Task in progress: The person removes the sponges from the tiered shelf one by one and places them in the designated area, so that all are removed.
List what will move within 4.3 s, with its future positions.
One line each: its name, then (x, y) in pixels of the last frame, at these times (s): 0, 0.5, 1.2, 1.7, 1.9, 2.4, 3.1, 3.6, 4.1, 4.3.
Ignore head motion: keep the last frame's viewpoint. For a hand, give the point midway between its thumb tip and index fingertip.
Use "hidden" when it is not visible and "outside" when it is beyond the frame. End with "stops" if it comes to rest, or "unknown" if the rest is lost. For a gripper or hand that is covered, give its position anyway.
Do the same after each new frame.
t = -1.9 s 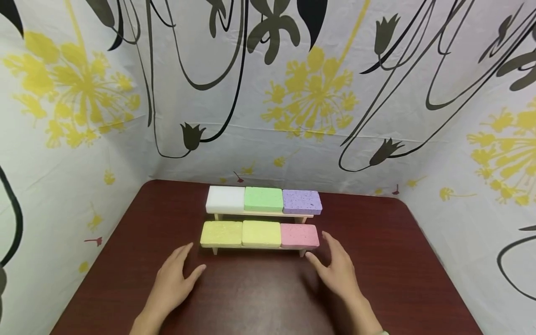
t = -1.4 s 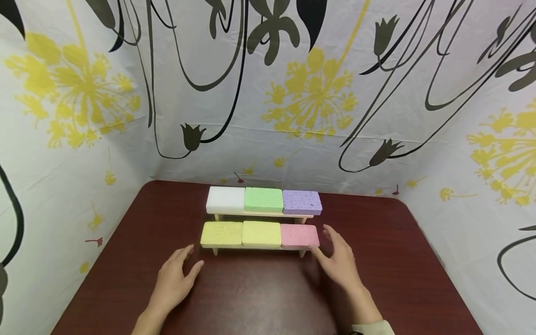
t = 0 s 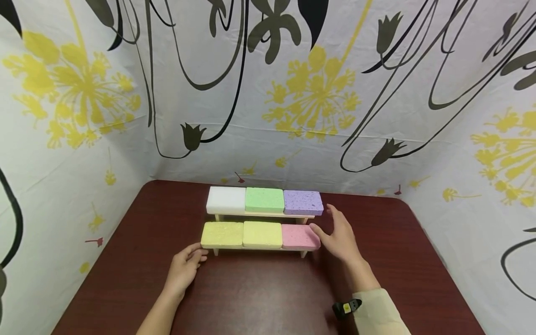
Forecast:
purple sponge: (303, 202) (303, 202) (304, 202) (307, 202) (312, 201) (329, 203) (338, 213) (337, 222) stops
right hand: (325, 215) (321, 208) (317, 201) (319, 204) (325, 204) (341, 206) (351, 216) (348, 222) (349, 222) (345, 214)

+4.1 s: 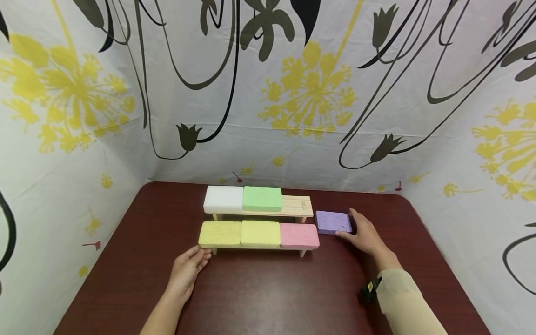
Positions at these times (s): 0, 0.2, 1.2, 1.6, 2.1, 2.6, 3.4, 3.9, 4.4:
right hand: (348, 221) (344, 213) (323, 200) (313, 199) (300, 198) (290, 197) (281, 198) (275, 198) (281, 198)

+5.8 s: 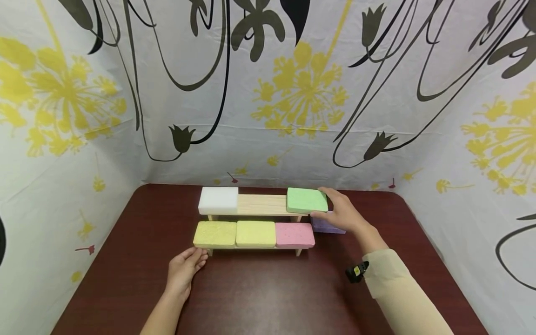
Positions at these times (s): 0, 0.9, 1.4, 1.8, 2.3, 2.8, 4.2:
green sponge: (307, 200) (327, 203) (338, 210) (349, 214) (359, 216) (367, 219) (365, 224)
right hand: (319, 201) (339, 205) (350, 210) (361, 214) (371, 216) (378, 219) (365, 203)

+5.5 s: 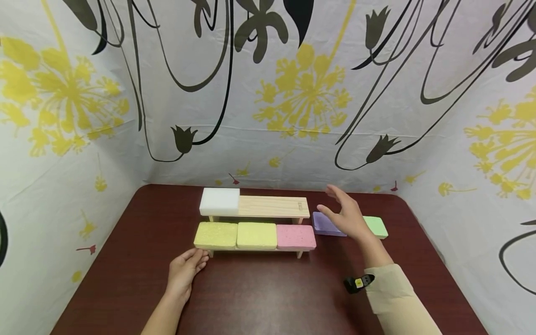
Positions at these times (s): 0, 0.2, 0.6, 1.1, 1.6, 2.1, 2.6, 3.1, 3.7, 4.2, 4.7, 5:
white sponge: (219, 201) (219, 201) (219, 201) (219, 201) (219, 201) (219, 201) (219, 201) (219, 201) (220, 202) (225, 201) (241, 202) (252, 205)
right hand: (328, 196) (318, 195) (302, 195) (285, 194) (269, 195) (259, 196) (250, 197) (242, 197) (233, 198) (237, 199) (254, 200) (265, 203)

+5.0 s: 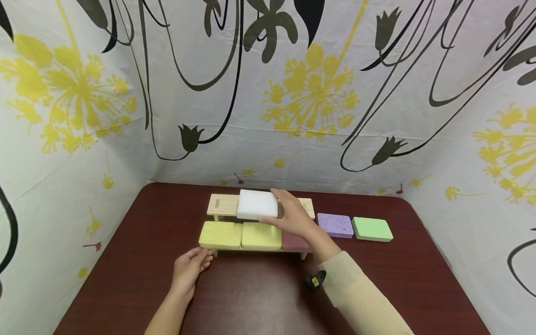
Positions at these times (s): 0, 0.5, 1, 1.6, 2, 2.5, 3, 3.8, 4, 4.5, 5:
white sponge: (257, 205) (277, 207) (290, 209) (305, 212) (315, 215) (325, 218) (336, 223) (342, 237) (341, 241) stops
right hand: (270, 203) (289, 206) (302, 209) (318, 214) (328, 217) (338, 220) (349, 226) (356, 240) (353, 243) (352, 245) (347, 241)

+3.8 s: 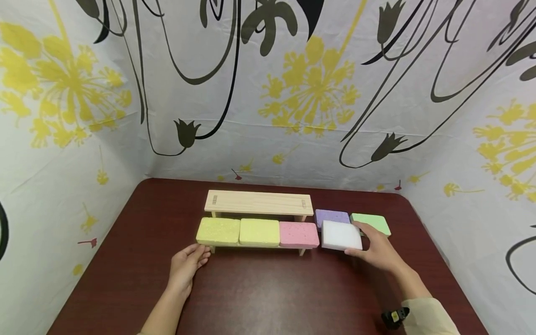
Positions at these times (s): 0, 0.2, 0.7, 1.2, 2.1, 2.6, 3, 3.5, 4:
right hand: (354, 237) (351, 240) (350, 242) (346, 238) (334, 235) (324, 232) (315, 233) stops

